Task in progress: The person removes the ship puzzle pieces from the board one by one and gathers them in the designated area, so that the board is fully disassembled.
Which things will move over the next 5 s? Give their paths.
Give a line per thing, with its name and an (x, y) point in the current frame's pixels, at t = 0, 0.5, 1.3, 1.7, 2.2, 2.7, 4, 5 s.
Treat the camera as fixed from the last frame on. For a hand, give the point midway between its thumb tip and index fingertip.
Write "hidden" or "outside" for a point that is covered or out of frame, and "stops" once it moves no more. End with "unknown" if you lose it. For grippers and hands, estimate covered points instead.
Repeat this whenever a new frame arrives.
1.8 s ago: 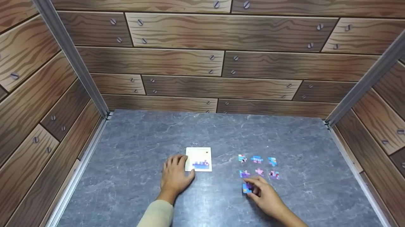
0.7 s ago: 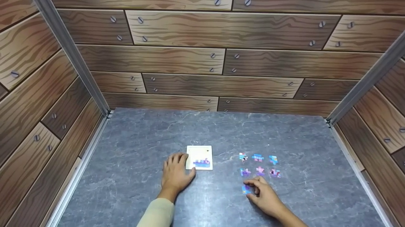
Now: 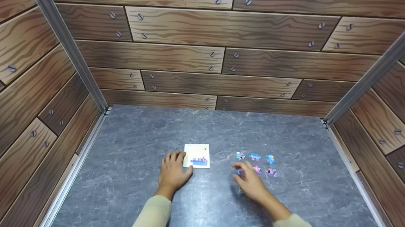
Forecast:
blue edge puzzle piece: (197, 162) (197, 162) (196, 163) (197, 162) (196, 162) (198, 162) (201, 163) (243, 185)
right hand: (236, 172) (210, 160) (204, 163) (203, 164) (202, 164) (204, 161) (207, 164) (247, 185)

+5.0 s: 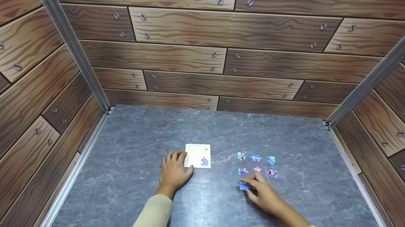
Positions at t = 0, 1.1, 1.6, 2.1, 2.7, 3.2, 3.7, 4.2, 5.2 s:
blue edge puzzle piece: (244, 186) (260, 190) stops
right hand: (248, 185) (261, 189) (262, 190) (254, 175) (215, 162) (208, 163) stops

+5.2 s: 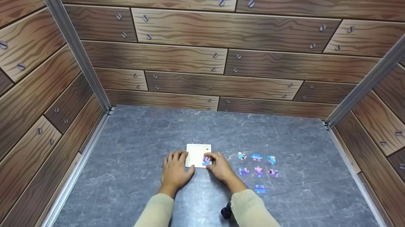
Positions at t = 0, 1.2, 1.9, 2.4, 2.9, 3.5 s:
pink and blue corner puzzle piece: (207, 161) (212, 164) (241, 171) (259, 181) (275, 187) (276, 188)
right hand: (211, 163) (217, 164) (243, 170) (262, 178) (276, 187) (276, 189)

